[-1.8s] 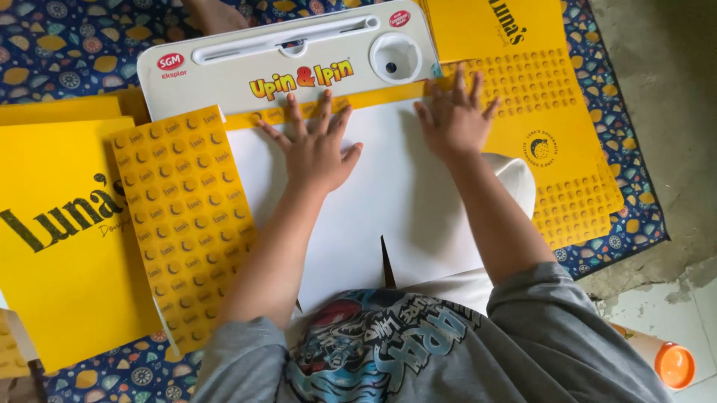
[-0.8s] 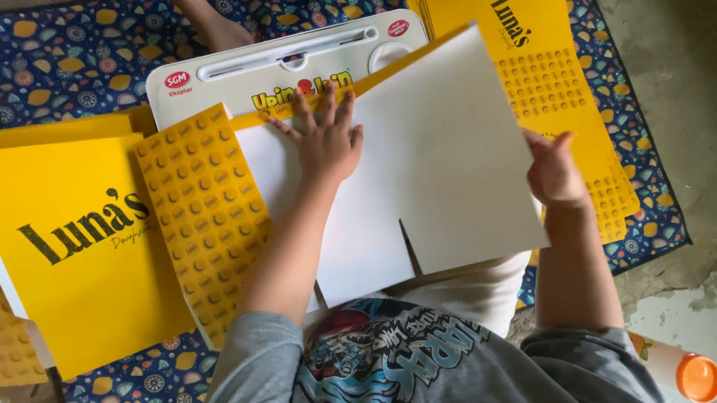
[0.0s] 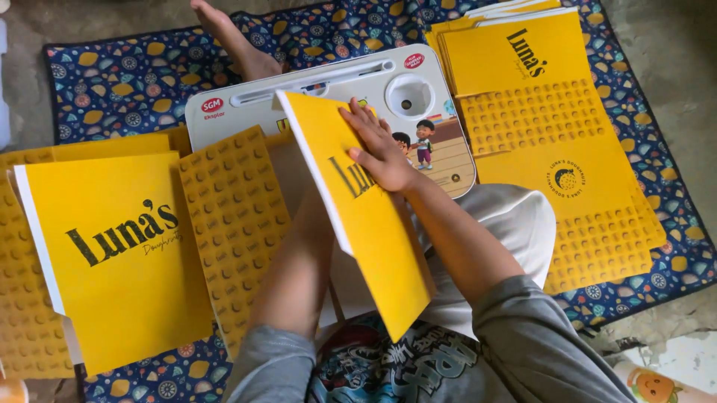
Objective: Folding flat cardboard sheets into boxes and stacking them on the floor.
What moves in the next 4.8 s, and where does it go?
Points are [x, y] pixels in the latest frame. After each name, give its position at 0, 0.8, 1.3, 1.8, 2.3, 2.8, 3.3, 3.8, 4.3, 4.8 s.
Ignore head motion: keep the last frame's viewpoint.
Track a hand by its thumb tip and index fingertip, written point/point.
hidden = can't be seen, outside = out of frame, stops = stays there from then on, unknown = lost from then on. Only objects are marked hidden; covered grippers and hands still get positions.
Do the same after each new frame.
yellow Luna's cardboard box sheet: [319, 224] [318, 216] [315, 212] [316, 226] [319, 230] [314, 230] [314, 231] [307, 227] [293, 198] [279, 190]
left hand: [336, 115]/[356, 108] [259, 113]/[254, 117] [292, 135]/[289, 116] [304, 139]/[294, 133] [328, 121]/[324, 122] [338, 116]/[336, 115] [313, 120]/[302, 130] [287, 128]/[281, 133] [233, 117]/[230, 126] [194, 123]/[195, 136]
right hand: [348, 151]/[341, 109] [318, 175]/[337, 104] [326, 148]/[341, 104] [385, 106]/[380, 108] [376, 97]/[378, 107] [357, 105]/[362, 104] [367, 94]/[361, 96] [367, 107]/[371, 124] [372, 124]/[378, 139] [381, 126]/[383, 127]

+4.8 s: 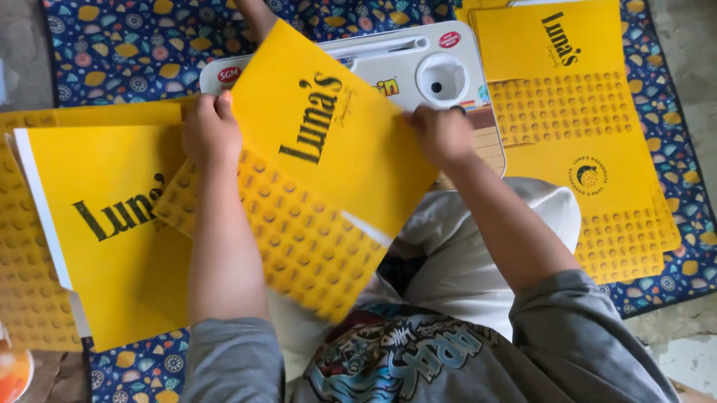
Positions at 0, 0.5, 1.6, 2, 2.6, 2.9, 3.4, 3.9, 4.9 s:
yellow Luna's cardboard box sheet: [300, 174] [327, 93] [322, 107] [325, 101] [324, 102] [325, 110] [290, 127] [330, 126] [332, 122]
left hand: [224, 95]/[223, 109] [356, 195]/[347, 193] [303, 227]/[277, 192] [304, 229]/[279, 193] [289, 209]/[277, 191] [258, 209]/[257, 193] [269, 222]/[216, 216] [297, 241]/[250, 217] [322, 234]/[310, 208]
right hand: [413, 120]/[414, 122] [365, 174]/[365, 137] [361, 181]/[365, 139] [365, 180]/[367, 139] [405, 176]/[419, 137] [415, 170]/[421, 141] [333, 238]/[321, 198] [299, 247]/[304, 207] [311, 215]/[315, 207]

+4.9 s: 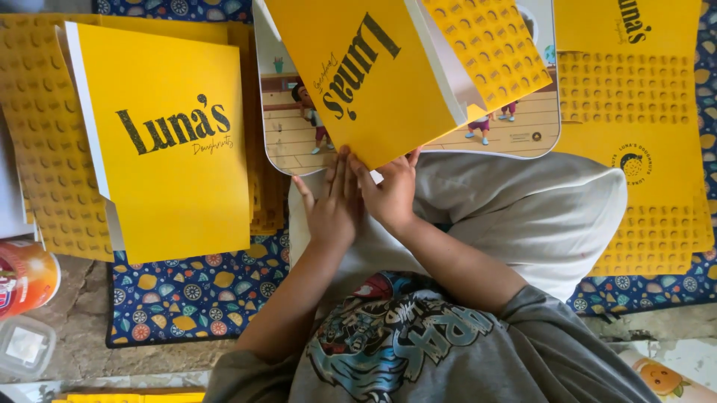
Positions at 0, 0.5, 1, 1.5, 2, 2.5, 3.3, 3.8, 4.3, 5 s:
yellow Luna's cardboard box sheet: [398, 62] [405, 54] [423, 27] [414, 33] [410, 32] [407, 33] [421, 28] [418, 27] [419, 33] [413, 109]
left hand: [358, 186]/[352, 156] [359, 167]/[359, 139] [351, 160]/[369, 128] [352, 151]/[368, 124] [349, 163]/[360, 125] [410, 161]/[422, 103] [407, 140]/[395, 119] [405, 119]/[407, 106] [430, 157]/[404, 119] [369, 108]/[383, 48]
right hand: [353, 163]/[359, 155] [378, 142]/[392, 150] [387, 124]/[402, 131] [430, 113]/[441, 110] [453, 108]/[494, 82] [453, 109]/[493, 81] [448, 133]/[455, 93] [451, 134]/[457, 93] [435, 136]/[444, 115] [428, 156]/[438, 105]

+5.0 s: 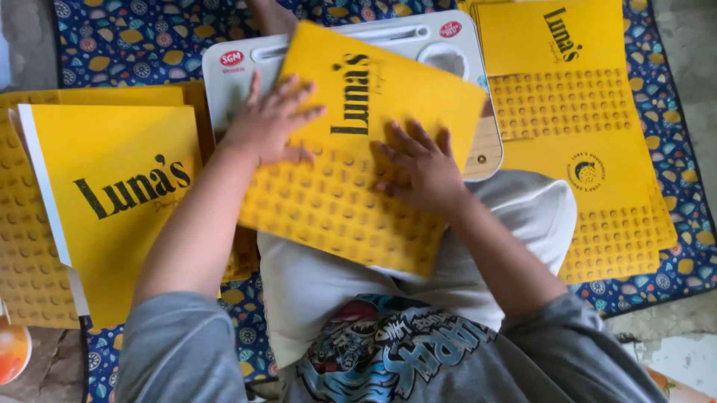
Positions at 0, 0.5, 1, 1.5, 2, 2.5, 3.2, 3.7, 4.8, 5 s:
yellow Luna's cardboard box sheet: [358, 151] [337, 158] [354, 164] [360, 168] [364, 165] [377, 169] [183, 175] [129, 195] [130, 204] [131, 205]
yellow Luna's cardboard box sheet: [109, 207] [109, 207] [109, 207] [109, 207] [109, 207] [109, 207] hidden hidden [17, 119] [9, 118]
left hand: [318, 157]/[324, 103] [346, 99]/[328, 62] [324, 107]/[287, 74] [295, 116]/[250, 87] [299, 178]/[263, 172] [295, 190]/[282, 144] [90, 200]/[61, 162] [71, 206]/[33, 204] [64, 100]/[70, 109] [59, 98]/[64, 104]
right hand: [379, 190]/[379, 144] [365, 146]/[373, 103] [418, 94]/[457, 54] [406, 94]/[441, 59] [439, 148]/[470, 114] [456, 164]/[475, 120] [284, 146]/[270, 107] [207, 189]/[189, 153] [133, 158]/[93, 109] [137, 158]/[98, 97]

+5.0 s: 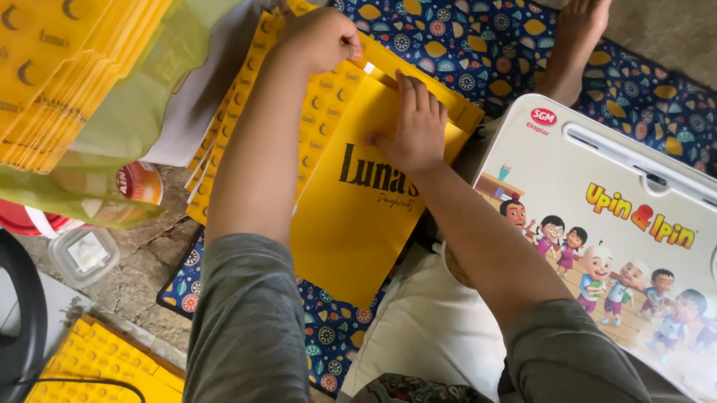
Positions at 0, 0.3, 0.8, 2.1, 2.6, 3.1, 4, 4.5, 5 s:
yellow Luna's cardboard box sheet: [338, 177] [342, 179] [339, 183] [332, 179] [324, 185] [322, 212] [322, 213] [326, 240] [332, 205]
yellow Luna's cardboard box sheet: [358, 69] [356, 68] [355, 73] [363, 64] [355, 72] [350, 85] [354, 94] [359, 100] [374, 91]
left hand: [359, 46]/[356, 52] [352, 41]/[351, 48] [359, 38]/[355, 46] [348, 39]/[347, 37] [359, 48]/[348, 48] [344, 24]/[336, 24] [306, 95]/outside [291, 54]/[312, 13] [334, 94]/[362, 15]
right hand: [372, 139]/[399, 74] [371, 142]/[387, 84] [372, 143]/[387, 83] [366, 147]/[381, 82] [362, 153]/[383, 93] [367, 178]/[363, 115] [369, 175]/[358, 125] [373, 202]/[359, 165] [373, 165]/[375, 114]

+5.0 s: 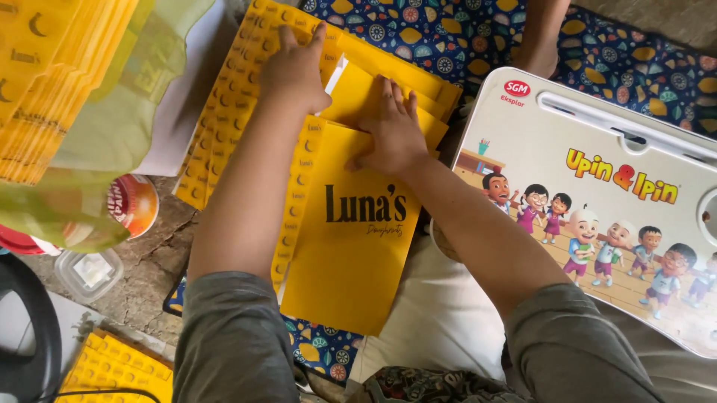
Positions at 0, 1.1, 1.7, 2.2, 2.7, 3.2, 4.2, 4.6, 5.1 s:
yellow Luna's cardboard box sheet: [317, 215] [324, 191] [321, 167] [318, 170] [322, 168] [317, 165] [315, 157] [313, 154] [321, 140]
yellow Luna's cardboard box sheet: [336, 98] [329, 74] hidden hidden hidden hidden hidden hidden hidden
stack of folded yellow cardboard sheets: [392, 69] [392, 69] [392, 69] [392, 69] [289, 194] [275, 192] [263, 183] [235, 200] [302, 167]
left hand: [305, 103]/[321, 21] [319, 48]/[309, 19] [326, 141]/[304, 104] [268, 218]/[191, 225] [280, 238]/[228, 237] [258, 234]/[198, 230] [211, 216]/[192, 211] [229, 189]/[189, 154] [224, 90]/[224, 113]
right hand: [353, 169]/[348, 118] [370, 143]/[366, 95] [379, 126]/[361, 75] [329, 147]/[356, 83] [341, 135]/[371, 52] [343, 123]/[364, 52] [335, 116]/[363, 60] [356, 103]/[381, 5] [383, 213]/[398, 220]

